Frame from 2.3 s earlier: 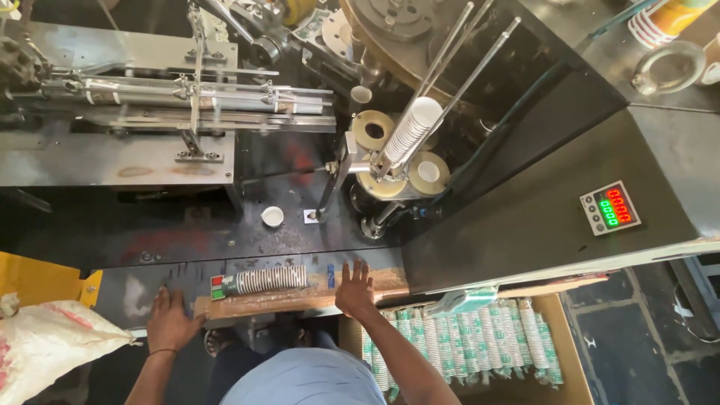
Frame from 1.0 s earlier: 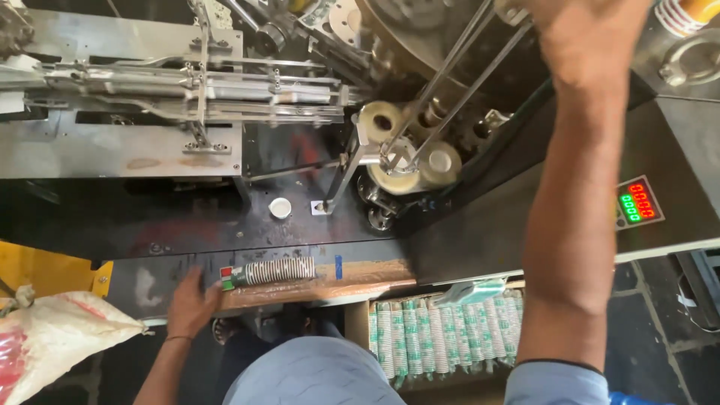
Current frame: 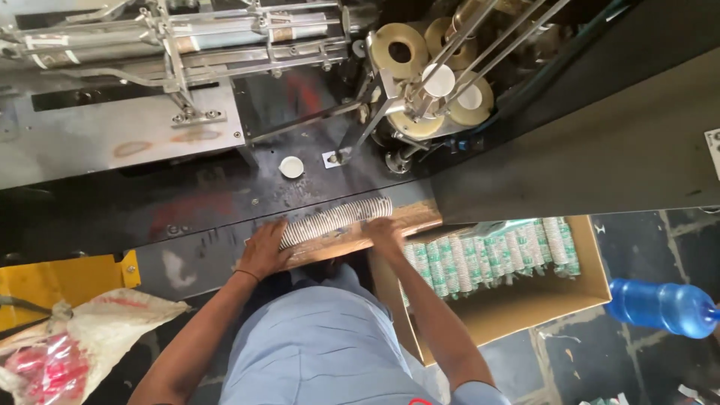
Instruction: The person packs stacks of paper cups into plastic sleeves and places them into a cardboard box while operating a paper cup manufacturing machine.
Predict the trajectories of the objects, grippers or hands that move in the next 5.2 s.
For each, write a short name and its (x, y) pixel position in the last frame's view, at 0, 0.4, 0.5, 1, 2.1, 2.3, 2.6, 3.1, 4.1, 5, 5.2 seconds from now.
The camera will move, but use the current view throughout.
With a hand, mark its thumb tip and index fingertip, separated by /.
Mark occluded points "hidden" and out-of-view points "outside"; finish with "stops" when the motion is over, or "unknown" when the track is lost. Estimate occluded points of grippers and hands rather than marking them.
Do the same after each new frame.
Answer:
small stack of paper cups: hidden hidden hidden (396, 202) (400, 189) (370, 177) (365, 171) stops
clear plastic sleeve with green print: hidden hidden hidden hidden hidden hidden hidden hidden (511, 249) (444, 293) (438, 290)
left hand: (292, 251)/(286, 220) (324, 244)/(319, 214) (346, 239)/(339, 210) (366, 233)/(360, 206) (343, 240)/(344, 215) (321, 246)/(319, 222) (280, 253)/(266, 224) (236, 278)/(224, 256) (501, 246)/(513, 233) (436, 296)/(438, 274) (425, 285)/(425, 271)
right hand: (365, 223)/(368, 223) (378, 208)/(378, 210) (369, 213)/(370, 212) (385, 209)/(399, 194) (395, 203)/(398, 194) (375, 190)/(372, 183) (372, 206)/(377, 197) (434, 261)/(431, 268) (517, 269)/(524, 261) (463, 295)/(464, 280) (454, 294)/(455, 279)

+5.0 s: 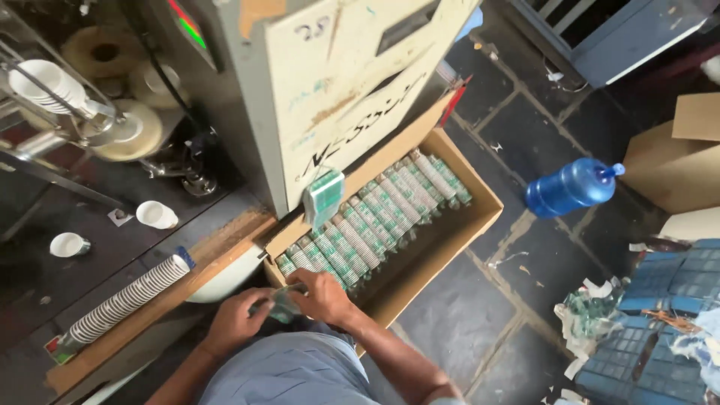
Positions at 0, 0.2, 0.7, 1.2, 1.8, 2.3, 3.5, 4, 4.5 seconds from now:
long stack of paper cups: (126, 300) (126, 300) (126, 300) (126, 300) (126, 300) (111, 307) (121, 305) (164, 358) (154, 295)
clear plastic sleeve with green print: (281, 301) (252, 305) (219, 312) (195, 321) (114, 352) (106, 399) (123, 318) (164, 358) (153, 283)
left hand: (277, 308)/(275, 284) (245, 306)/(241, 290) (219, 305)/(215, 293) (182, 310)/(194, 299) (121, 320)/(131, 317) (79, 366)/(62, 355) (99, 294)/(111, 286) (159, 315)/(167, 308) (147, 350)/(146, 301)
right hand: (294, 294)/(294, 277) (259, 301)/(256, 285) (230, 306)/(226, 296) (201, 316)/(201, 312) (139, 382)/(130, 379) (165, 289)/(145, 271) (121, 298)/(123, 297) (171, 298)/(178, 300) (161, 221)/(165, 222)

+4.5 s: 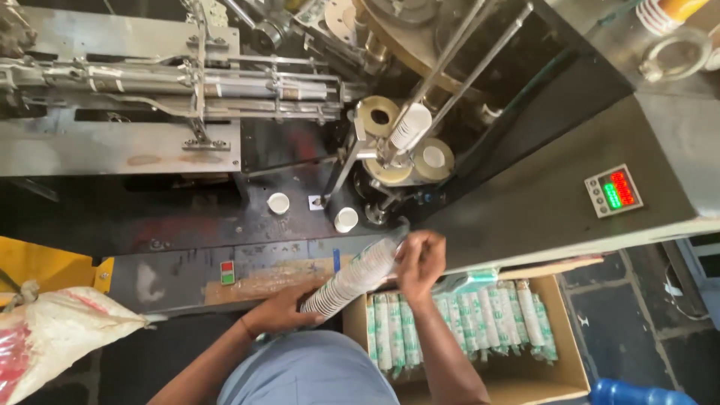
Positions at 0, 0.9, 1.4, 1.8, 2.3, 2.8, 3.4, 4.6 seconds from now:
long stack of paper cups: (351, 281) (267, 335) (275, 338) (388, 342) (367, 303) (398, 338) (515, 383) hidden
clear plastic sleeve with green print: (360, 273) (276, 337) (282, 341) (392, 346) (372, 306) (411, 342) (532, 387) hidden
left hand: (322, 318)/(329, 277) (327, 335)/(324, 331) (332, 333)/(328, 329) (339, 293)/(345, 289) (328, 289)/(329, 285) (360, 324)/(361, 325) (382, 353)/(382, 335) (317, 338)/(313, 334)
right hand: (407, 240)/(405, 240) (355, 344)/(360, 338) (354, 333)/(360, 329) (354, 285)/(356, 300) (341, 305)/(334, 302) (383, 335)/(389, 336) (552, 404)/(571, 404) (386, 337)/(383, 329)

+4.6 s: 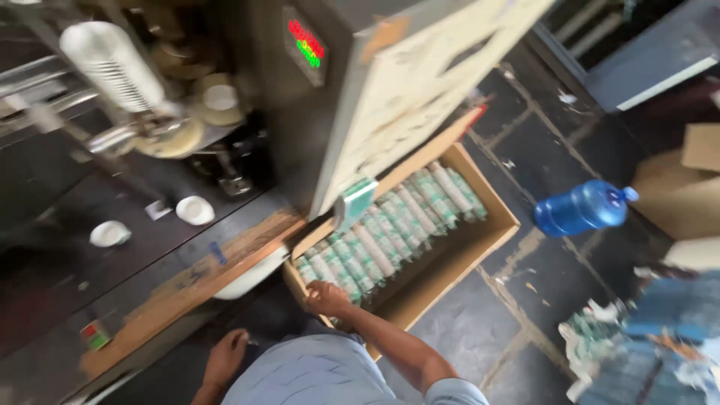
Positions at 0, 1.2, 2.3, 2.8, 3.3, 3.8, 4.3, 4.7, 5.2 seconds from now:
small stack of paper cups: (195, 210) (96, 288) (33, 293) (27, 326) (21, 339) (15, 341) (21, 335) (17, 331) (49, 335)
tall stack of white paper cups: (115, 68) (115, 68) hidden (19, 248) (25, 269) outside (16, 279) (27, 268) (69, 282)
few nested paper cups: hidden hidden hidden hidden hidden (111, 206) (106, 203) (24, 179) (26, 225)
left hand: (248, 334)/(246, 331) (101, 318)/(69, 286) (14, 306)/(40, 259) outside/(57, 278) outside/(23, 237) outside outside outside/(14, 251) (3, 272)/(60, 264)
right hand: (311, 298)/(309, 291) (91, 305)/(103, 258) unknown

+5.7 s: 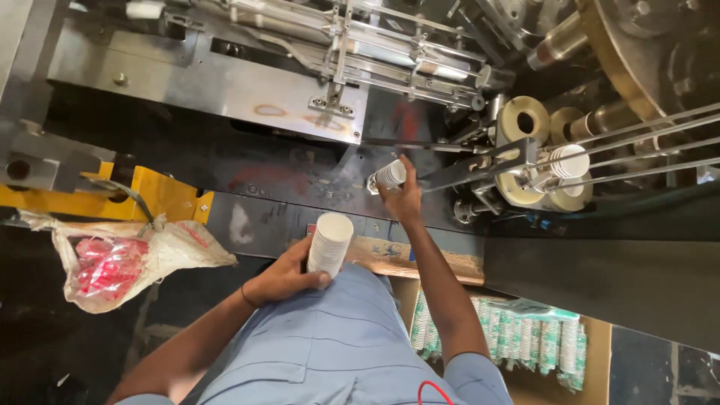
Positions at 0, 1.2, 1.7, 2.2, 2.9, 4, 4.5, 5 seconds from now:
small stack of paper cups: (322, 270) (328, 238) stops
tall stack of white paper cups: (330, 244) (360, 243) stops
short stack of brown printed paper cups: (566, 162) (566, 162) (566, 162) (566, 162) (566, 162) (456, 296) (449, 301) (436, 306)
left hand: (330, 278)/(339, 244) (320, 253)/(322, 221) unknown
right hand: (378, 183)/(405, 154) (390, 258)/(398, 237) (428, 262)/(447, 250) (433, 266)/(450, 251) (559, 232)/(622, 218) (459, 338)/(495, 303) (464, 333)/(478, 286) (458, 335)/(464, 290)

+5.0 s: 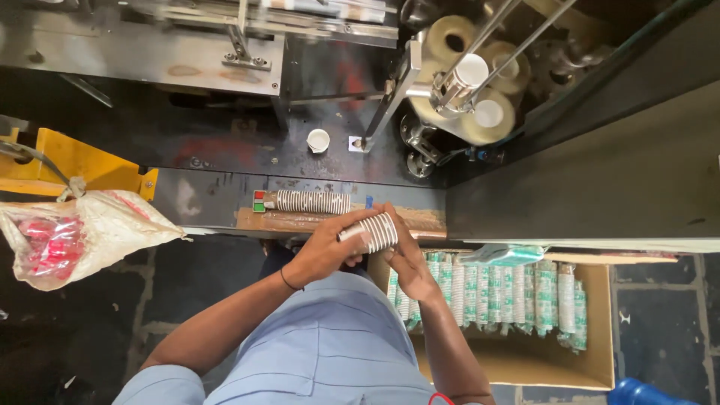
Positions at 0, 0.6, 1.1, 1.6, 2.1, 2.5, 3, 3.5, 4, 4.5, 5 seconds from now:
tall stack of white paper cups: (315, 202) (315, 202) (315, 202) (315, 202) (315, 202) (315, 202) (313, 195) (319, 198) (307, 208) (299, 205) (336, 210)
short stack of brown printed paper cups: (370, 234) (376, 239) (372, 245) (377, 240) (379, 246) (366, 244) (386, 197) (357, 199) (360, 209) (357, 207) (379, 214)
left hand: (366, 237)/(377, 215) (369, 233)/(383, 219) (374, 261)/(383, 229) (379, 254)/(389, 222) (380, 263)/(396, 224) (370, 250)/(376, 226) (290, 199)/(284, 177) (293, 209)/(295, 181) (362, 223)/(371, 198) (354, 223)/(363, 198) (333, 227)/(337, 196)
right hand: (388, 254)/(389, 207) (397, 251)/(393, 210) (420, 247)/(412, 215) (437, 232)/(401, 230) (428, 230)/(395, 228) (382, 247)/(384, 220) (367, 200)/(395, 177) (365, 207)/(370, 188) (387, 229)/(390, 209) (449, 265)/(444, 268) (484, 273)/(491, 281)

